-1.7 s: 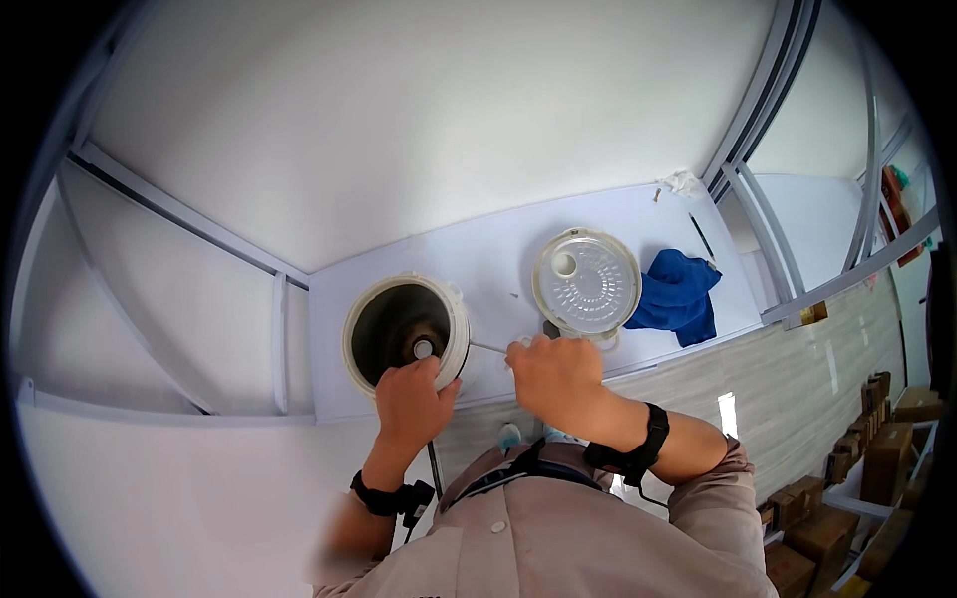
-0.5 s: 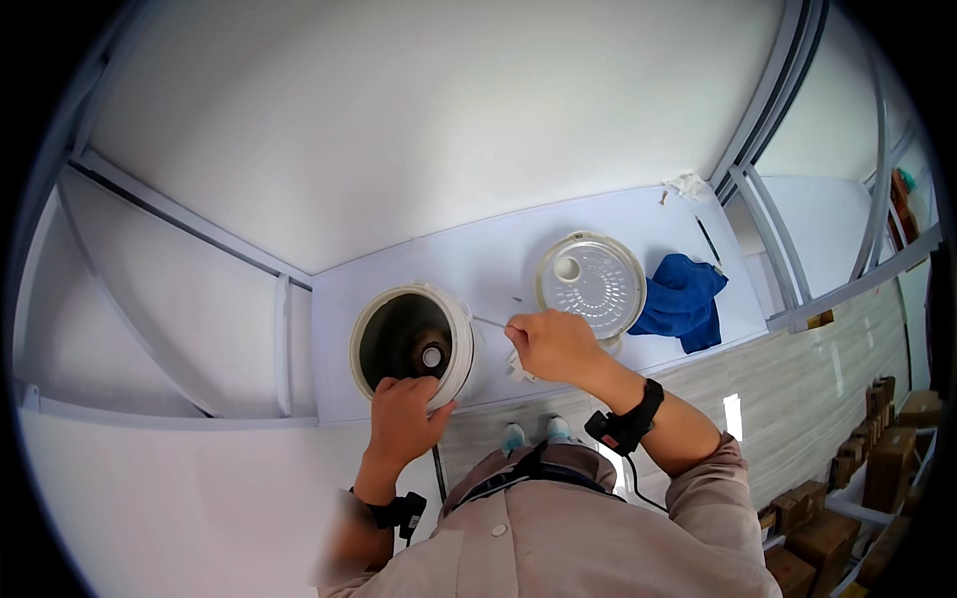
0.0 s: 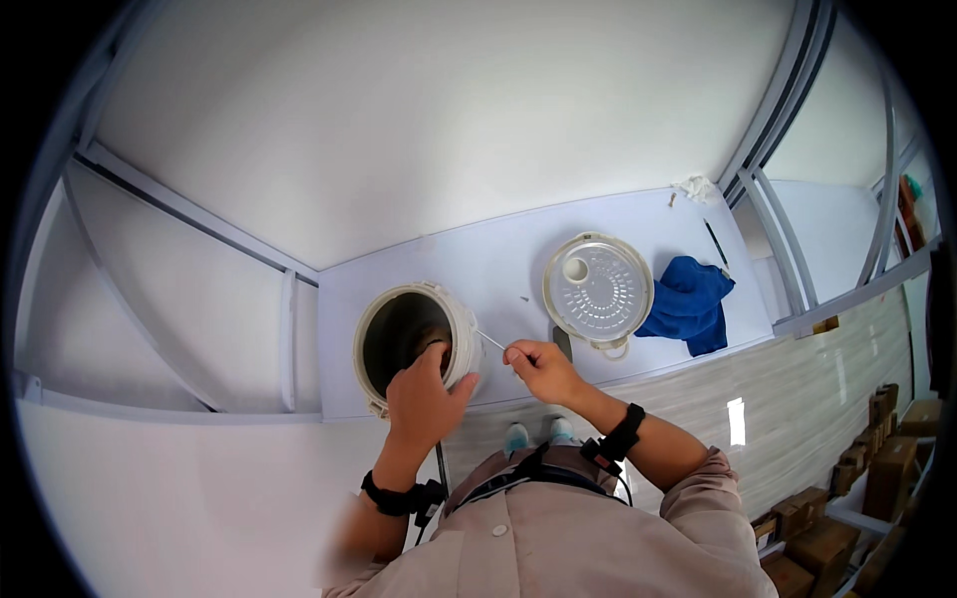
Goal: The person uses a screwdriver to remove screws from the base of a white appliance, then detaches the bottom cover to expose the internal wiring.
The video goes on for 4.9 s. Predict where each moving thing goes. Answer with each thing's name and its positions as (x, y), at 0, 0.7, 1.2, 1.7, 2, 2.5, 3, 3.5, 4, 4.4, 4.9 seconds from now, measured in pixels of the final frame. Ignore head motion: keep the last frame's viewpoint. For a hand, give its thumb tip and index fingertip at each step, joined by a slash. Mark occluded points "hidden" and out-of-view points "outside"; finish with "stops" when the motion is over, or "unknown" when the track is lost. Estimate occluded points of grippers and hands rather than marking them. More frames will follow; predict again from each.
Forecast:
screwdriver: (502, 348) (512, 344) (500, 319) (493, 309) (485, 313) stops
left hand: (466, 375)/(447, 354) (457, 394)/(440, 377) (448, 398)/(429, 384) (452, 403)/(435, 391) (459, 410)/(447, 396) (459, 413)/(449, 395) (377, 401)/(317, 367) (421, 414)/(351, 345) (435, 428)/(361, 354) (431, 425)/(353, 351) (437, 427)/(381, 361)
right hand: (509, 356)/(507, 364) (525, 352)/(524, 353) (514, 344)/(514, 330) (491, 319)/(500, 298) (448, 353)/(476, 314) (460, 357)/(475, 297) (469, 350)/(482, 296) (475, 332)/(489, 292) (476, 339)/(481, 291) (463, 336)/(473, 292) (483, 344)/(488, 308)

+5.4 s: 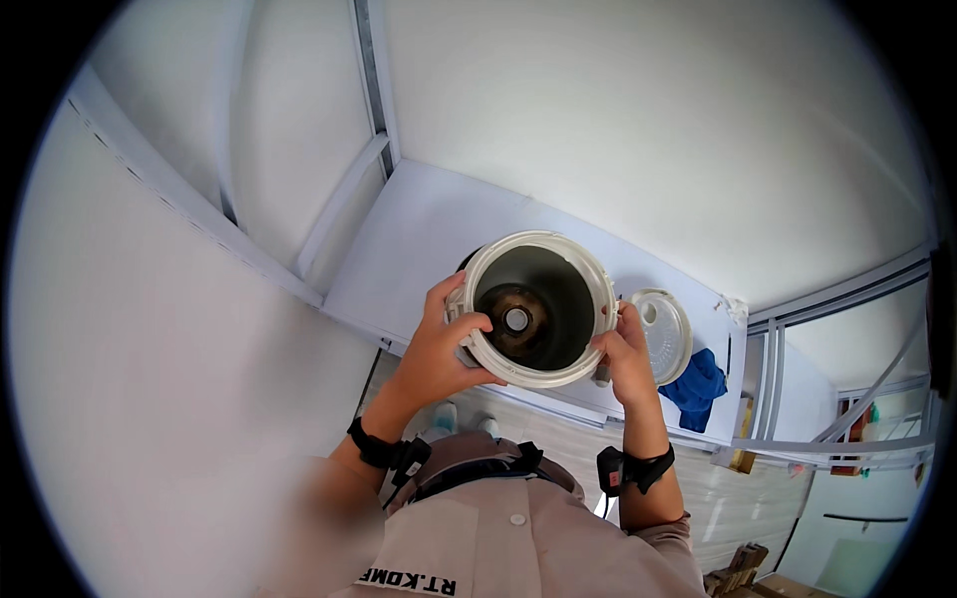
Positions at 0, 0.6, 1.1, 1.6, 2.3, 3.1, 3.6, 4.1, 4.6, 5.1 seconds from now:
white rice cooker body: (534, 309) (535, 309) (521, 307) (522, 301) (534, 295) (564, 301) (594, 300) (629, 273) (634, 285) (624, 311)
left hand: (501, 379)/(489, 333) (511, 378)/(495, 331) (480, 370)/(478, 320) (541, 360)/(522, 344) (533, 326)/(514, 312) (520, 309)/(508, 292) (531, 285)/(516, 268) (615, 339)/(599, 321) (645, 387)/(632, 389) (647, 426)/(633, 425)
right hand: (596, 335)/(600, 304) (606, 332)/(603, 306) (579, 338)/(579, 304) (577, 331)/(584, 291) (524, 348)/(561, 307) (517, 364)/(546, 314) (535, 362)/(572, 330) (580, 382)/(626, 367) (584, 404)/(628, 417) (584, 435)/(606, 428)

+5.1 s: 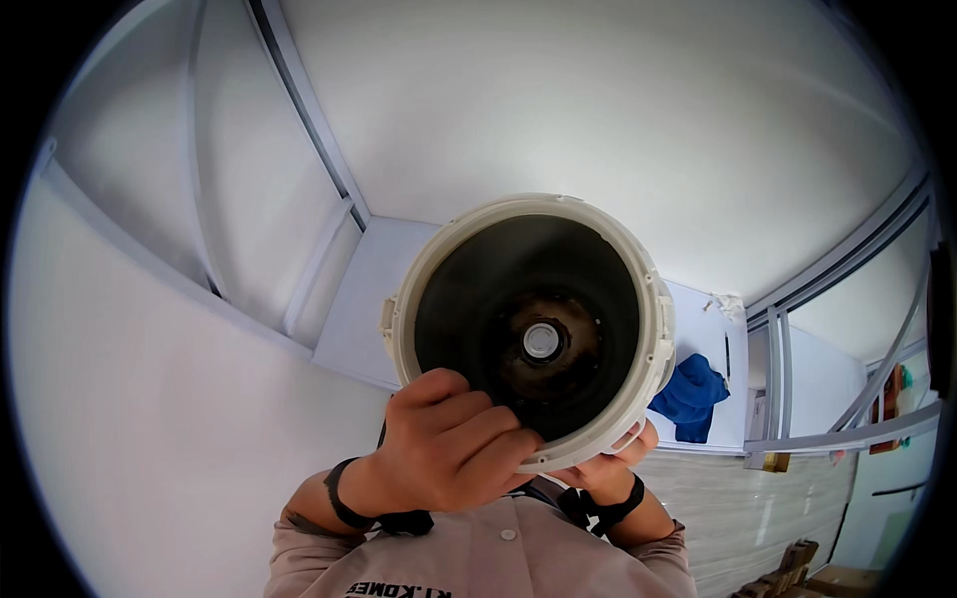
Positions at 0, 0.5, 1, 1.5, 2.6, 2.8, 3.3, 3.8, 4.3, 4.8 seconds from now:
white rice cooker body: (528, 329) (524, 341) (510, 333) (507, 327) (497, 345) (499, 344) (496, 358) (471, 316) (470, 305) (476, 301)
left hand: (546, 442)/(512, 440) (530, 456)/(501, 459) (519, 443)/(495, 441) (527, 440)/(491, 439) (460, 408)/(438, 375) (461, 395)/(442, 369) (443, 378)/(428, 356) (386, 334)/(376, 287) (368, 328)/(364, 266) (364, 318)/(364, 252)
right hand: (526, 457)/(537, 448) (530, 454)/(533, 448) (511, 456)/(517, 449) (497, 451)/(506, 444) (449, 411)/(461, 397) (453, 406)/(459, 382) (533, 380)/(550, 351) (530, 385)/(582, 321) (520, 387)/(576, 321) (522, 383)/(571, 325)

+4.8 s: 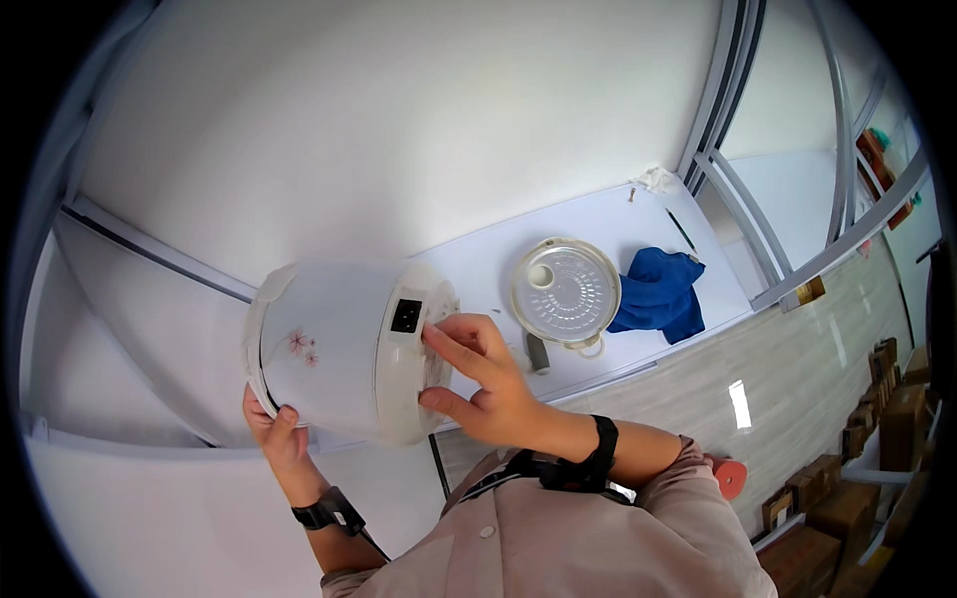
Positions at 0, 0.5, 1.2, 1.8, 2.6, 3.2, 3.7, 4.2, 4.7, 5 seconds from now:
white rice cooker body: (350, 353) (360, 359) (396, 354) (403, 362) (405, 362) (405, 363) (417, 362) (450, 345) stops
screwdriver: hidden hidden (478, 335) (478, 335) (494, 315) (505, 385) (497, 349) (531, 330) (533, 308) (539, 301)
left hand: (284, 413)/(270, 360) (309, 411)/(289, 368) (403, 401)/(382, 394) (430, 421)/(421, 414) (458, 403)/(441, 383) (447, 404)/(429, 396) (437, 411)/(414, 395) (450, 406)/(434, 392) (463, 408)/(444, 395) (468, 407)/(447, 397)
right hand: (421, 400)/(417, 331) (445, 407)/(439, 325) (467, 399)/(465, 359) (494, 363)/(501, 345) (510, 340)/(516, 328) (511, 412)/(505, 392) (499, 369)/(492, 354) (529, 339)/(519, 325) (519, 327)/(525, 320) (528, 326)/(536, 319)

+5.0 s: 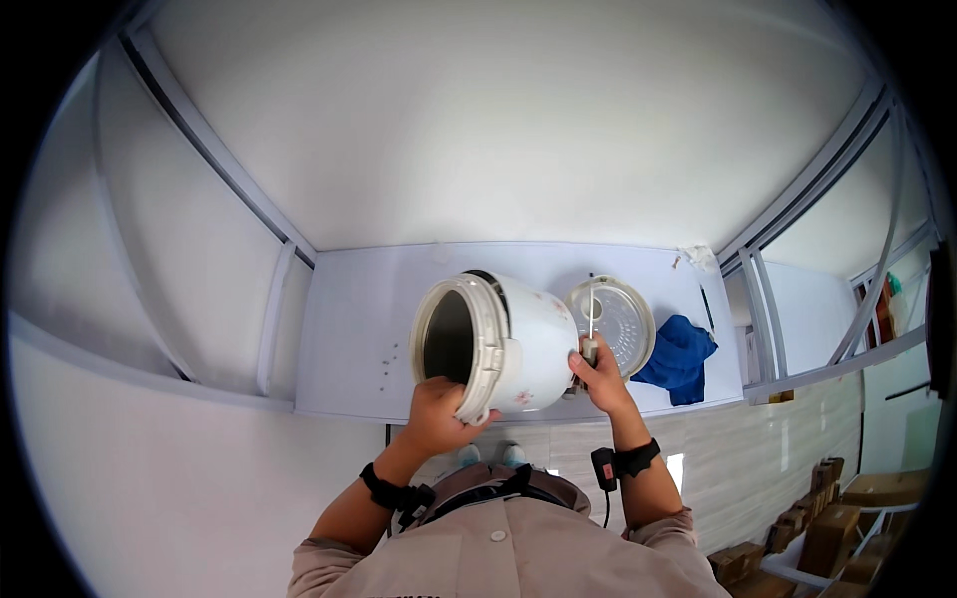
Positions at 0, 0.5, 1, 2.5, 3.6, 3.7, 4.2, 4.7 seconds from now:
white rice cooker body: (495, 345) (506, 349) (516, 338) (486, 315) (481, 309) (482, 312) (486, 319) (481, 321)
screwdriver: (591, 333) (606, 328) (605, 322) (541, 289) (565, 418) stops
left hand: (496, 414)/(479, 399) (512, 421)/(493, 397) (473, 368)/(467, 343) (441, 362)/(448, 370) (504, 371)/(503, 303) (506, 372)/(503, 305) (507, 374)/(505, 309) (504, 331)/(478, 261)
right hand: (568, 353)/(573, 347) (588, 347)/(590, 342) (579, 339)/(576, 331) (525, 302)/(542, 307) (555, 431)/(554, 403) (557, 430)/(552, 405) stops

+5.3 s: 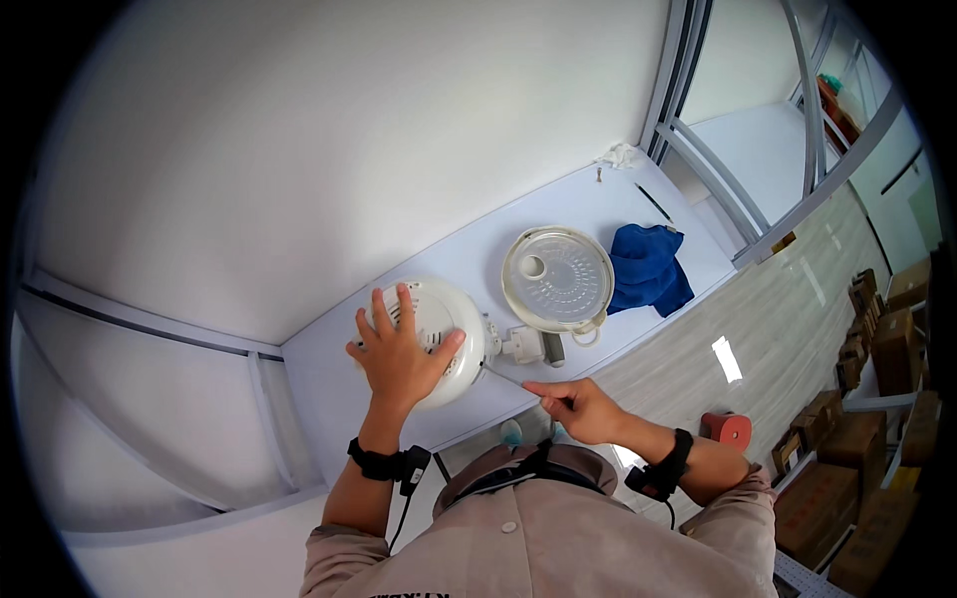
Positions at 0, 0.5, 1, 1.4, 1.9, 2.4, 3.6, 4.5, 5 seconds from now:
screwdriver: (534, 392) (530, 395) (530, 394) (530, 391) (528, 395) (524, 390) (523, 410) stops
right hand: (542, 404)/(521, 389) (533, 409)/(515, 388) (544, 409)/(514, 378) (536, 401)/(509, 379) (534, 399)/(508, 383) (533, 400)/(503, 377) (520, 408)/(492, 396) stops

